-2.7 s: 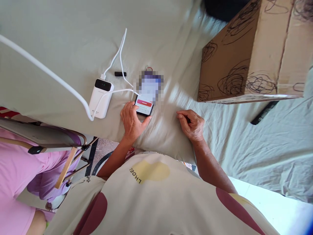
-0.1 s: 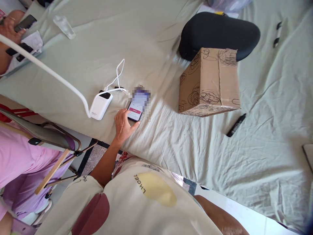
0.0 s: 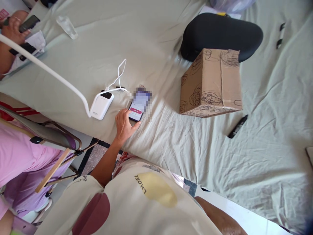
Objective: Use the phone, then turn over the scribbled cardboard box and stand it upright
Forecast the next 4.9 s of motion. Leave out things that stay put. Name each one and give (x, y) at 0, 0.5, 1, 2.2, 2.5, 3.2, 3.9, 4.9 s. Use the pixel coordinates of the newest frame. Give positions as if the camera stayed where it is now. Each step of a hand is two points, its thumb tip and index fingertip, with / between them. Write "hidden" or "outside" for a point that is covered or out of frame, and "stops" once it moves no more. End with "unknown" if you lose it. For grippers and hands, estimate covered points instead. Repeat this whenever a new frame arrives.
scribbled cardboard box: (211, 83) (211, 83) (211, 83) (211, 83) (214, 81) (231, 86) (217, 92) (219, 108)
left hand: (138, 121)/(130, 112) (138, 121)/(131, 112) (137, 121)/(131, 112) (138, 120)/(130, 112) (138, 120)/(130, 111) (140, 122)/(132, 111) (201, 128)/(187, 105) (178, 136)/(180, 117)

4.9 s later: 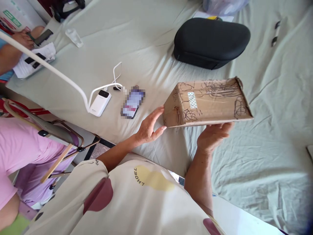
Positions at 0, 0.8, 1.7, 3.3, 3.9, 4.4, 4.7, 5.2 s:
scribbled cardboard box: (205, 103) (201, 93) (197, 89) (199, 87) (196, 85) (187, 88) (192, 91) (205, 87)
left hand: (164, 128)/(163, 109) (178, 121)/(183, 121) (175, 117)/(173, 104) (173, 110)/(168, 100) (170, 107)/(163, 102) (163, 105)/(164, 98) (167, 109)/(168, 102) (165, 112)/(168, 111)
right hand: (227, 133)/(227, 112) (209, 117)/(206, 110) (197, 122)/(202, 112) unknown

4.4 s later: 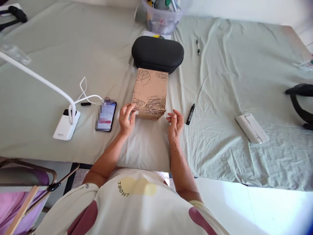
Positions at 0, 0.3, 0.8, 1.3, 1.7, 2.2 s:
scribbled cardboard box: (151, 93) (155, 94) (164, 90) (166, 93) (166, 90) (167, 89)
left hand: (135, 111)/(134, 105) (139, 114)/(139, 108) (138, 117)/(140, 116) (141, 115)/(138, 107) (139, 114)/(139, 106) (118, 131)/(115, 123)
right hand: (173, 114)/(171, 111) (167, 119)/(171, 109) (169, 118)/(169, 111) (162, 117)/(166, 111) stops

